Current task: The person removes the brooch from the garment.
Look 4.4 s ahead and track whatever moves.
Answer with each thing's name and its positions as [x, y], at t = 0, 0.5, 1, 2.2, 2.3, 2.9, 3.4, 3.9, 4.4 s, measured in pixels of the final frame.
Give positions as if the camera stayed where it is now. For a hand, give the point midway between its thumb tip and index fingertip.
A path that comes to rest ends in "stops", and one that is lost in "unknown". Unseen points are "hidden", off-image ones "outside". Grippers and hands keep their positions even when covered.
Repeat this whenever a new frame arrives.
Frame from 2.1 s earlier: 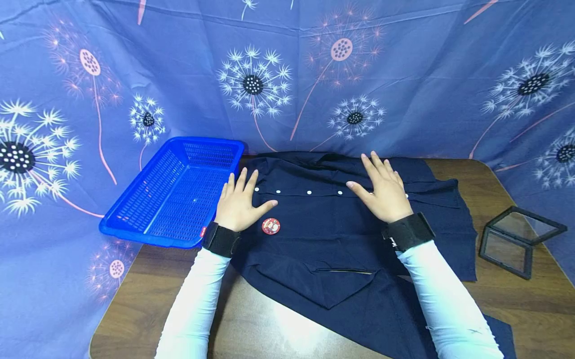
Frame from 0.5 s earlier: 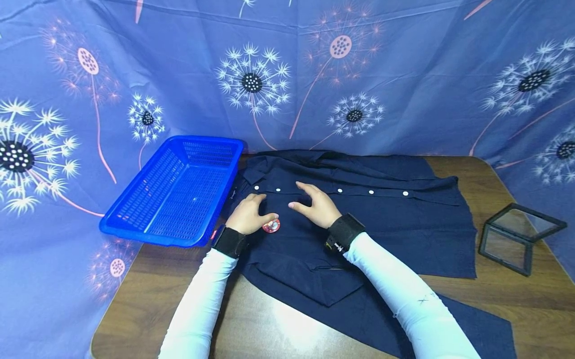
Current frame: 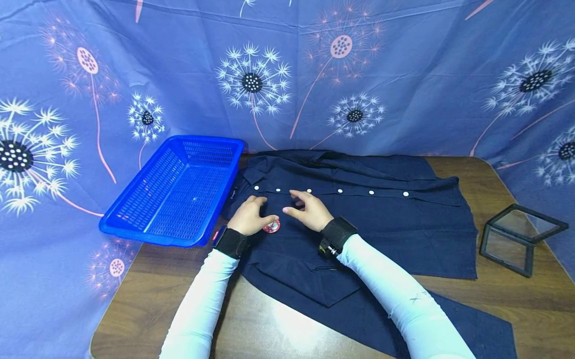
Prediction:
left hand: [276, 209] [275, 216] [275, 221] [273, 220] [273, 221] [273, 220] [274, 220] [275, 223] [273, 226]
right hand: [293, 200] [287, 208] [285, 213] [282, 222] stops

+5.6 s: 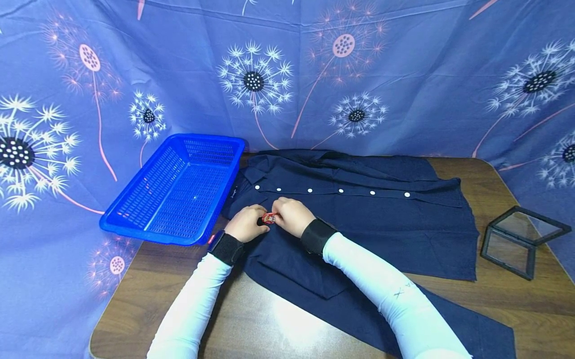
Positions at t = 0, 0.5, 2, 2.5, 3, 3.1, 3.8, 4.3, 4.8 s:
round red brooch: [269, 218] [268, 220] [269, 224] [270, 226] stops
right hand: [280, 218] [281, 219] [280, 226] [280, 228] [276, 229] [276, 229] [278, 232] stops

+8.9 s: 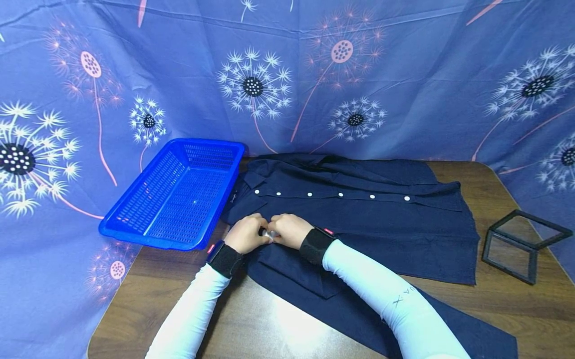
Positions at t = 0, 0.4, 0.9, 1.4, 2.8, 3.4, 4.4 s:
left hand: [275, 237] [276, 236] [276, 237] [276, 236] [268, 231] [268, 228] [269, 226]
right hand: [276, 241] [277, 238] [279, 241] [278, 240] [279, 231] [278, 228] [281, 225]

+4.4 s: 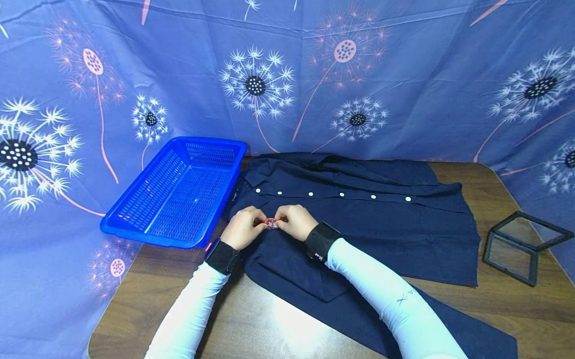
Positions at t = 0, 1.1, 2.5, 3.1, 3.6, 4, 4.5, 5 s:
round red brooch: [271, 223] [269, 223] [269, 226] [269, 228] [270, 226] [276, 222] [291, 211] [307, 204]
right hand: [282, 225] [282, 225] [281, 227] [281, 228] [282, 227] [288, 222] [303, 213] [319, 204]

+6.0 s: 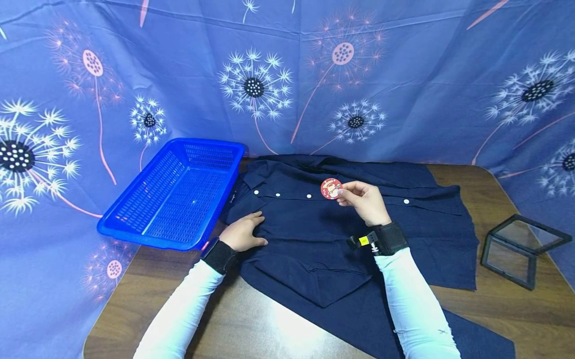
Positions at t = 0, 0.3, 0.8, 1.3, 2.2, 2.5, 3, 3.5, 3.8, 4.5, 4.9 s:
round red brooch: [332, 188] [333, 187] [335, 186] [332, 186] [326, 190] [323, 191] [318, 194] [315, 196] stops
left hand: [270, 230] [272, 230] [283, 215] [300, 205] [310, 194] [311, 195] [313, 194] [313, 195] [313, 201] stops
right hand: [344, 191] [346, 191] [349, 189] [348, 189] [341, 191] [339, 193] [333, 197] [329, 200] stops

